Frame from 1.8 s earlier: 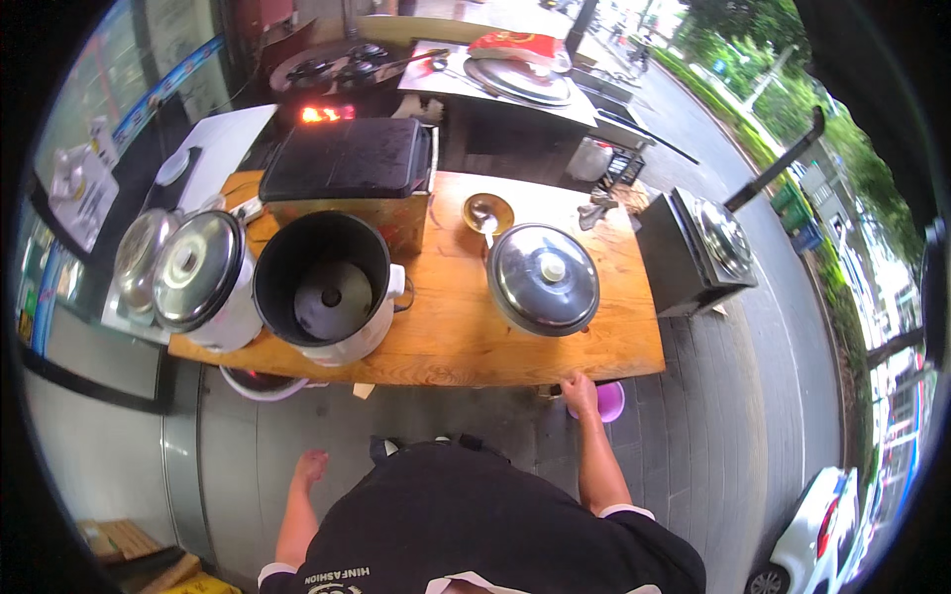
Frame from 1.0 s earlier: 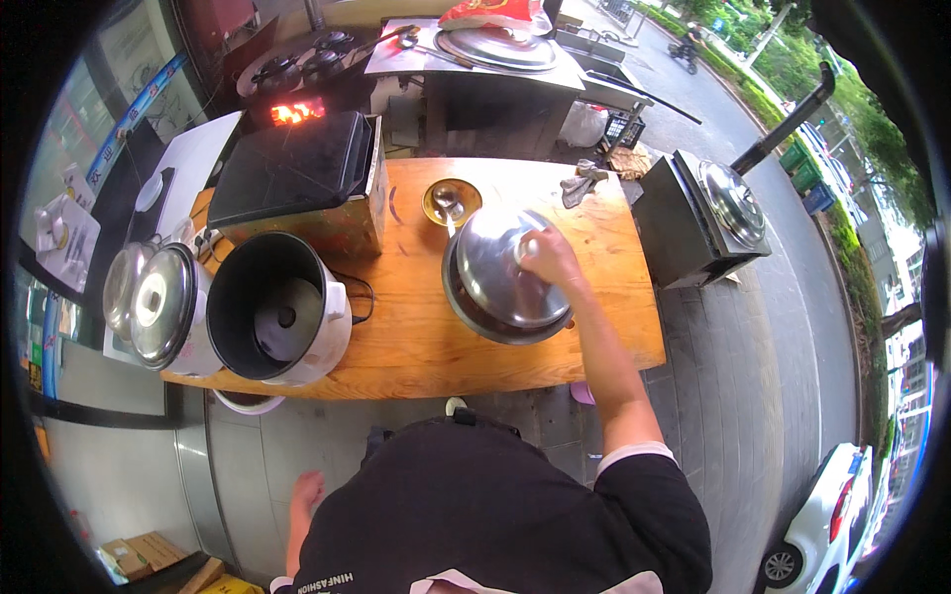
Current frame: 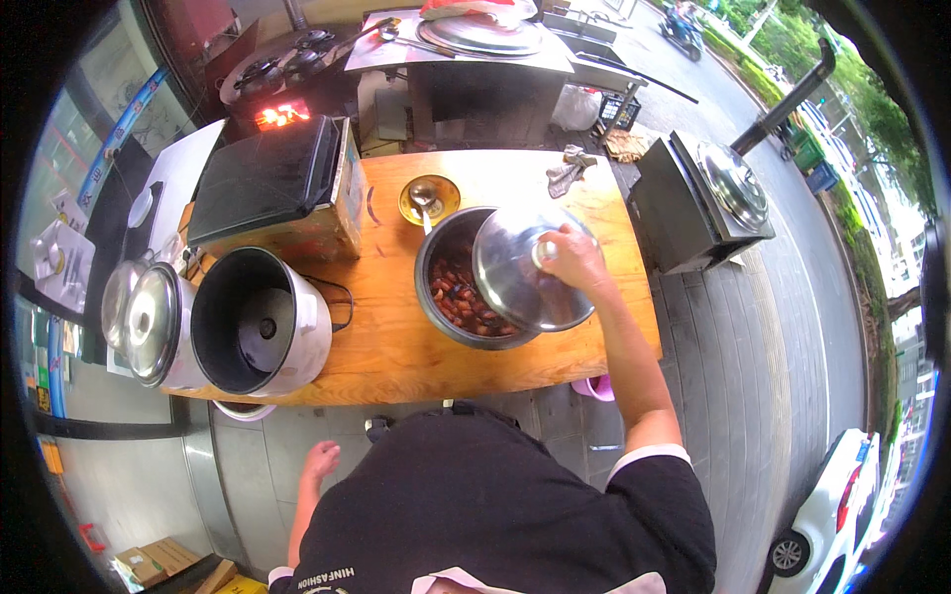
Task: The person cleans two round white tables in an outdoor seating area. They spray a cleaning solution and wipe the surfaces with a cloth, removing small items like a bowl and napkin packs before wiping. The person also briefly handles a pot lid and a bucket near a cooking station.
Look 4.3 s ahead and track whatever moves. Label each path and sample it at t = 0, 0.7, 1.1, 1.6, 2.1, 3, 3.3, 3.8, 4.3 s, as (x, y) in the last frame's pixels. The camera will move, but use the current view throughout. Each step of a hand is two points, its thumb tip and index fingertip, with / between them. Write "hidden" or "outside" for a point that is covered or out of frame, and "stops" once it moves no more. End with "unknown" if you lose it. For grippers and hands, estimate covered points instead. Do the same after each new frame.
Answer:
steel pot lid with round white knob: (536, 267) (489, 275) (493, 274) (496, 275) (499, 262) (246, 292) (265, 299) (232, 320) (232, 320)
dark inner cooker pot of stew: (483, 279) (483, 279) (490, 286) (496, 287) (499, 277) (252, 308) (270, 311) (241, 327) (241, 327)
left hand: (337, 449)/(335, 443) (380, 367)/(382, 360) (426, 284)/(431, 285) (428, 280)/(426, 285) (424, 275)/(427, 279) (185, 345)/(191, 335) (207, 345)/(214, 341) (198, 409)/(202, 404) (280, 497)/(281, 498)
right hand: (546, 261)/(543, 241) (493, 276)/(486, 257) (551, 250)/(555, 245) (557, 249)/(555, 249) (564, 232)/(562, 227) (289, 221)/(296, 216) (309, 235)/(316, 226) (322, 227)/(329, 223) (511, 418)/(512, 421)

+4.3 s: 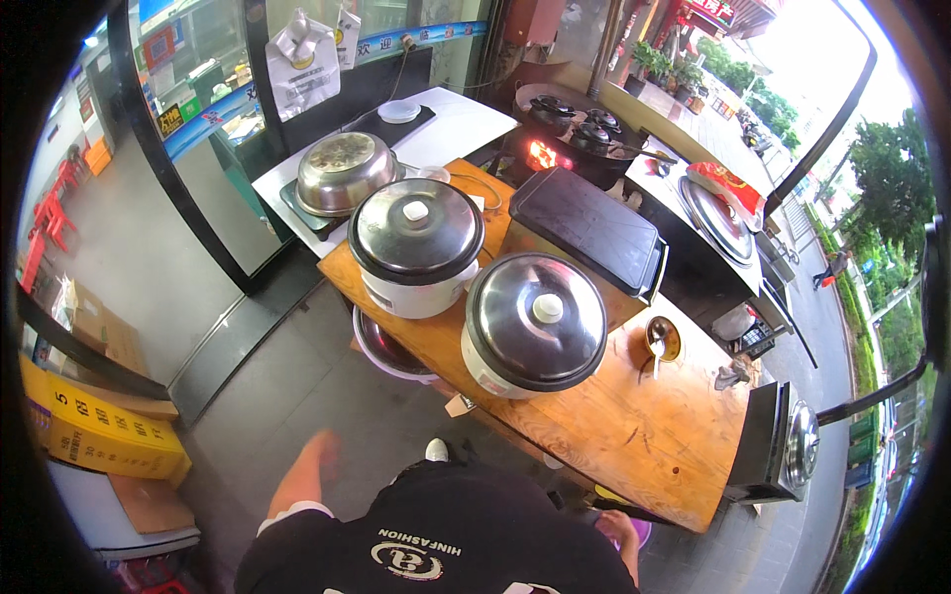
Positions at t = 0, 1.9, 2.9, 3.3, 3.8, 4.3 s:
steel pot lid with square white knob: (416, 224) (427, 170) (420, 233) (418, 231) (414, 226) (422, 226)
left hand: (340, 443)/(338, 443) (433, 151)/(438, 151) (421, 226)/(428, 218) (419, 225)/(429, 216) (416, 222)/(432, 197) (438, 406)/(459, 400)
right hand: (605, 516)/(601, 519) (493, 572)/(495, 569) (478, 569)/(481, 566) (478, 560)/(481, 558) (467, 558)/(466, 558) (447, 569)/(447, 568)

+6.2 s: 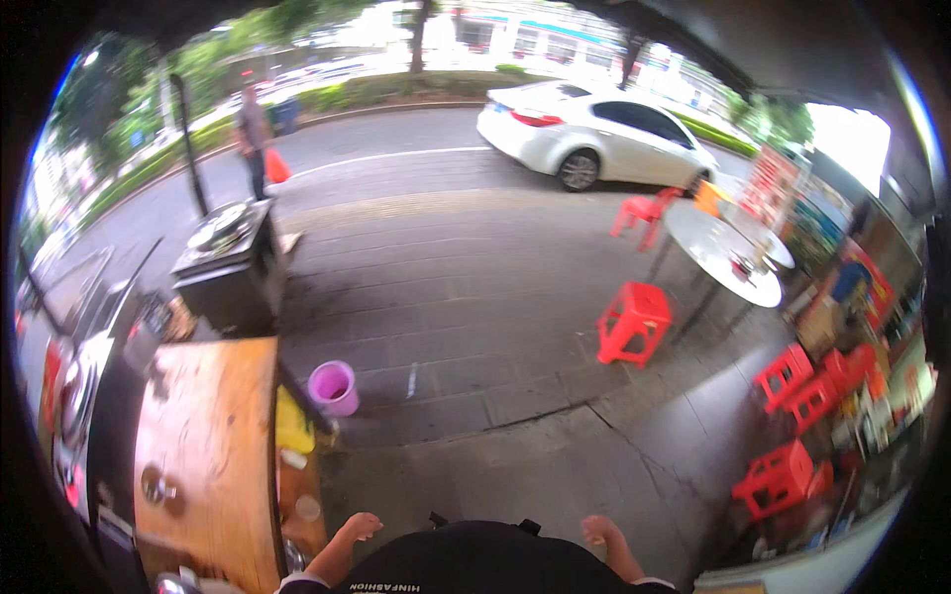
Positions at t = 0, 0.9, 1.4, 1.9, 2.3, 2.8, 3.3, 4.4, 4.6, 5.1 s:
left hand: (382, 523)/(380, 529) (420, 499)/(413, 495) (533, 456)/(529, 455) (549, 427)/(542, 427) (615, 393)/(609, 393) (613, 401)/(607, 402) (626, 406)/(620, 405) (630, 403)/(624, 403) (589, 425)/(587, 424) (585, 437)/(580, 441)
right hand: (581, 530)/(582, 532) (606, 531)/(602, 534) (631, 572)/(624, 578) (649, 545)/(645, 547) (670, 518)/(665, 519) (711, 502)/(707, 506) (718, 457)/(714, 459) (713, 472)/(710, 476) (700, 470)/(700, 473) (692, 458)/(692, 461)

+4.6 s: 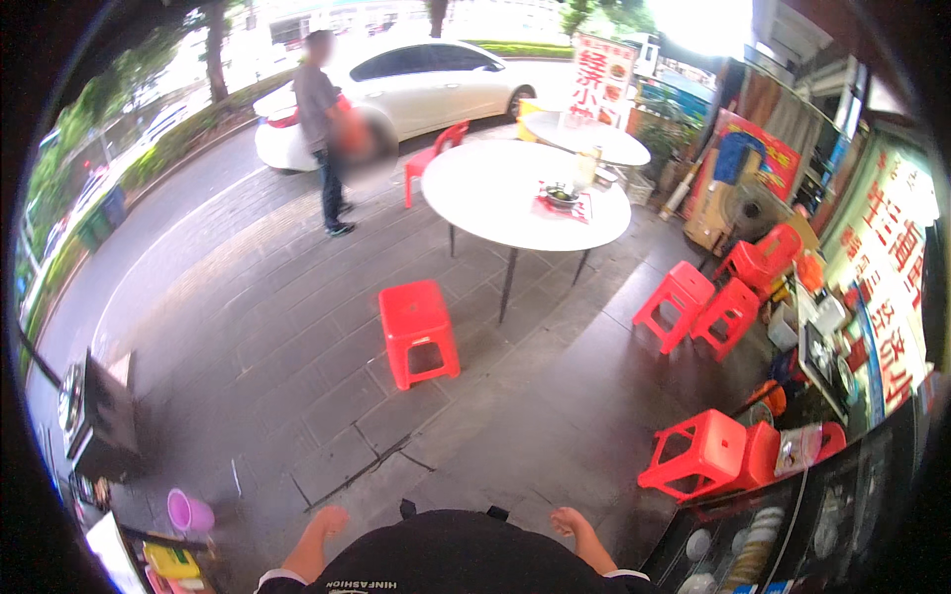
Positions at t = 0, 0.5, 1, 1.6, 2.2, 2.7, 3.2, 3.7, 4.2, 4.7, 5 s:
left hand: (341, 526)/(342, 522) (333, 546)/(335, 547) outside outside outside (216, 559)/(218, 560) (217, 535)/(223, 538) (178, 503)/(184, 507) (143, 484)/(148, 488) (155, 487)/(159, 491) (154, 502)/(159, 509)
right hand: (548, 518)/(549, 521) (517, 520)/(519, 523) (482, 532)/(487, 536) (335, 457)/(338, 458) (314, 445)/(318, 445) (270, 450)/(276, 452) (220, 384)/(223, 385) (196, 390)/(199, 391) (168, 388)/(170, 389) (131, 404)/(133, 405) (102, 457)/(104, 462)

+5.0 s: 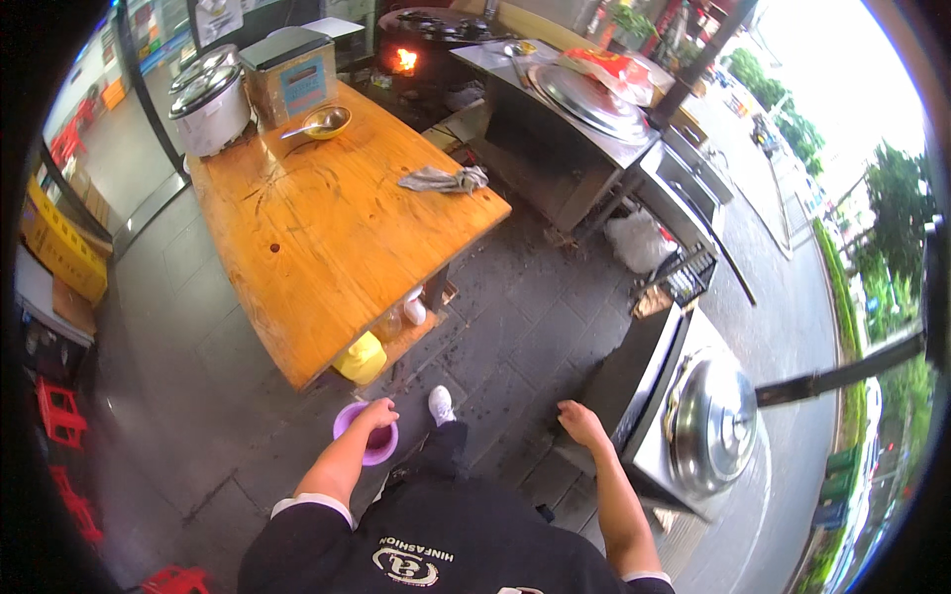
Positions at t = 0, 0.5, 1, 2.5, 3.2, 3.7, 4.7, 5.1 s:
grey cleaning cloth: (443, 180) (431, 182) (434, 180) (428, 484) (373, 590) (280, 423) (196, 491) (161, 486)
white spray bottle with red nozzle: (415, 310) hidden hidden (418, 521) outside outside outside outside
left hand: (397, 416)/(392, 407) (428, 342)/(413, 338) (434, 312)/(420, 313) (409, 502)/(397, 514) outside outside outside outside
right hand: (559, 419)/(560, 406) (458, 199)/(448, 182) (453, 190)/(450, 185) (442, 500)/(404, 495) outside (277, 441)/(274, 422) (197, 493)/(193, 480) (150, 472)/(150, 462)

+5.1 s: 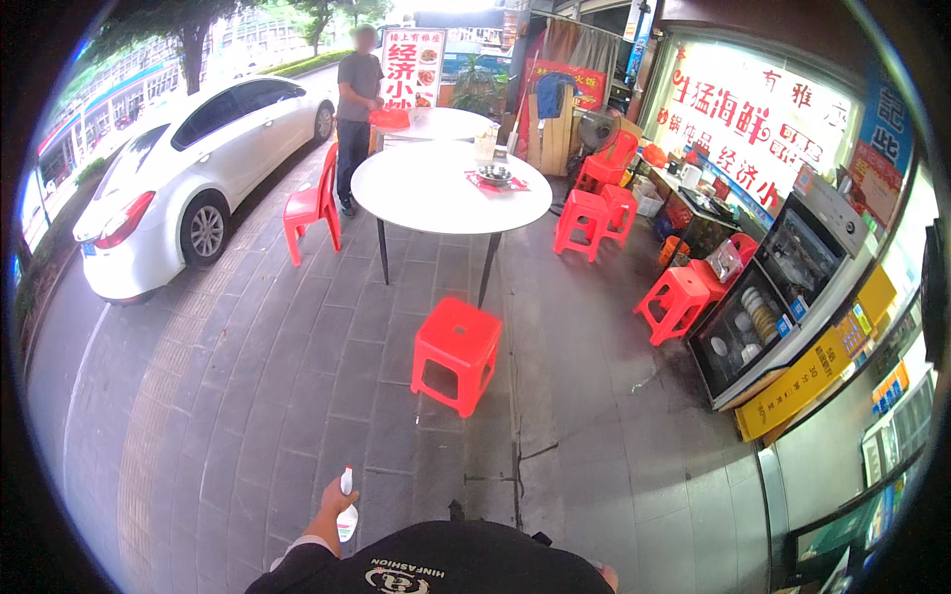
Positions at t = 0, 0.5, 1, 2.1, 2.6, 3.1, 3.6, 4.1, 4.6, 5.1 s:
grey cleaning cloth: (570, 553) (598, 483) hidden hidden (618, 334) (537, 217) (511, 219) stops
white spray bottle with red nozzle: (345, 512) (396, 454) (458, 346) (476, 333) (475, 322) (455, 316) (470, 315) (510, 282) (509, 282) (496, 285)
steel bowl with fruit pieces: (495, 175) (495, 175) (495, 175) (495, 175) (495, 175) (495, 175) (495, 175) (483, 190) (495, 191) (542, 195)
flat red plastic packet: (496, 183) (496, 183) (496, 183) (496, 183) (496, 183) (496, 183) (496, 183) (484, 194) (493, 196) (537, 203)
left hand: (359, 496)/(345, 480) (411, 434)/(399, 424) (473, 340)/(464, 330) (481, 318)/(466, 315) (481, 308)/(467, 305) (460, 305)/(446, 302) (473, 306)/(456, 309) (503, 276)/(493, 282) stops
right hand: (591, 566)/(598, 568) (608, 490)/(612, 487) (618, 426)/(620, 427) (632, 353)/(632, 354) (618, 322)/(617, 325) (551, 200)/(547, 205) (524, 188)/(523, 196) (494, 190)/(507, 191) (507, 196)/(505, 197) (553, 205)/(546, 208)

